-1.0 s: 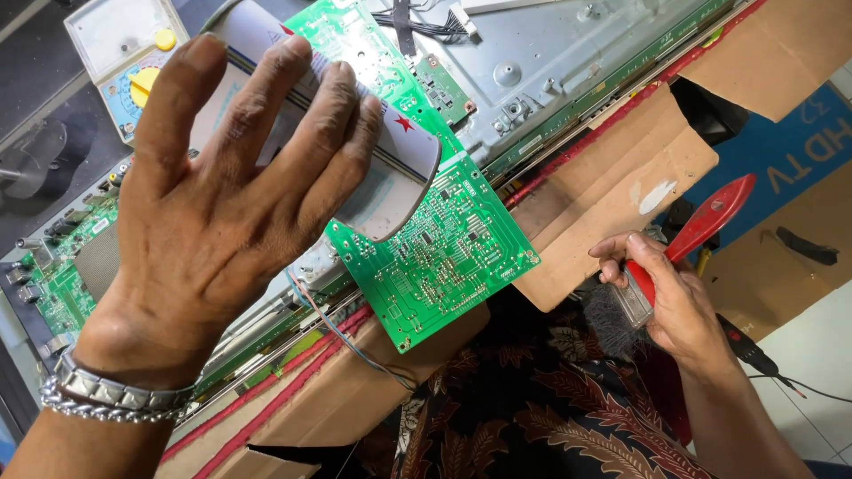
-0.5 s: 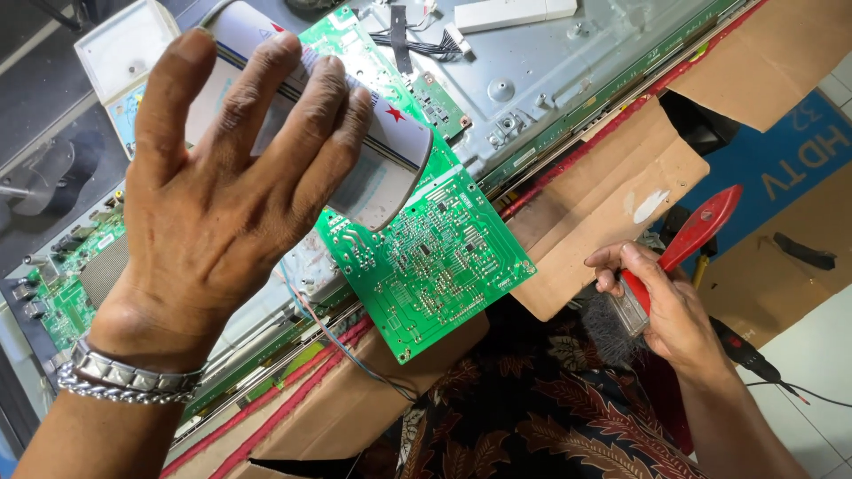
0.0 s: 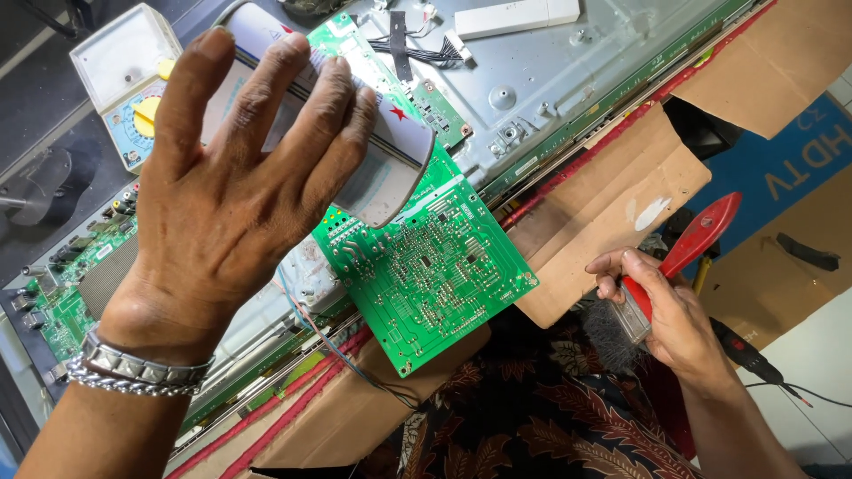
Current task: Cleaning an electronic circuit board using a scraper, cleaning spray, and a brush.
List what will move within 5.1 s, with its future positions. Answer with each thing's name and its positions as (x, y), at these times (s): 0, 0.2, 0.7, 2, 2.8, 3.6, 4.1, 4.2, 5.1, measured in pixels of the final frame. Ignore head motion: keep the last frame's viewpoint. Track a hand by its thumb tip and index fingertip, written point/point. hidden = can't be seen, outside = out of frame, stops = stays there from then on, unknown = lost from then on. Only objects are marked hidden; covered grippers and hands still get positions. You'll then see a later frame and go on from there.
white thinner can with red star: (314, 114) (283, 121) (236, 73) (186, 108) (263, 96) (329, 98) (360, 69) (355, 69) (296, 53)
red-handled paintbrush: (650, 282) (647, 281) (642, 281) (636, 268) stops
left hand: (339, 106)/(363, 86) (304, 111)/(333, 95) (259, 72)/(303, 53) (219, 124)/(246, 99) (297, 115)/(317, 91) (378, 131)/(390, 104) (396, 91)/(413, 71) (390, 89)/(407, 70) (334, 67)/(349, 54)
right hand: (630, 254)/(592, 270) (629, 253)/(591, 268) (624, 252)/(588, 268) (613, 241)/(583, 259) stops

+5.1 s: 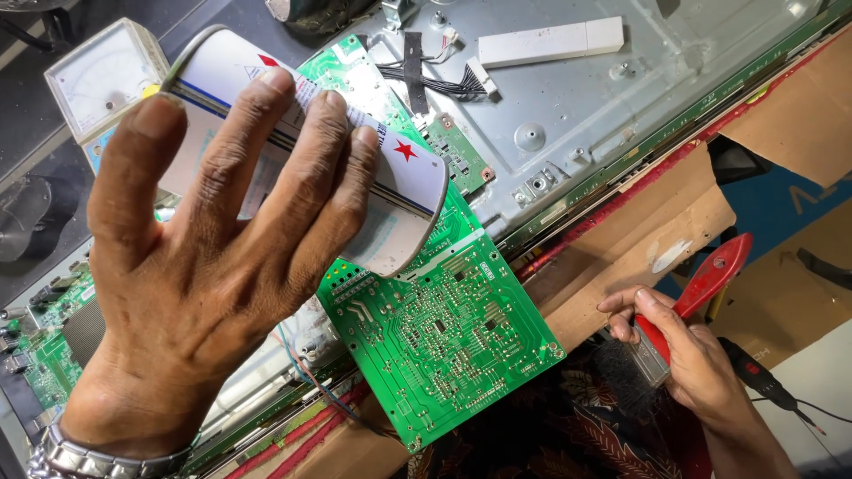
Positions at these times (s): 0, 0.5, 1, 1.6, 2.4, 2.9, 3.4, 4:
white thinner can with red star: (301, 149) (284, 164) (250, 210) (240, 86) outside outside stops
red-handled paintbrush: (666, 327) (665, 326) (668, 326) (683, 336) (804, 326) (751, 246) (825, 313) (841, 305)
left hand: (346, 142)/(365, 130) (317, 154)/(340, 138) (265, 209)/(269, 171) (364, 163)/(161, 48) outside (453, 68)/outside (724, 23)/outside (657, 121)/(724, 53)
right hand: (644, 292)/(604, 309) (643, 292)/(603, 306) (646, 292)/(604, 308) (660, 300)/(609, 316) (787, 300)/(740, 288) (673, 252)/(638, 221) (788, 298)/(751, 278) (786, 297)/(769, 249)

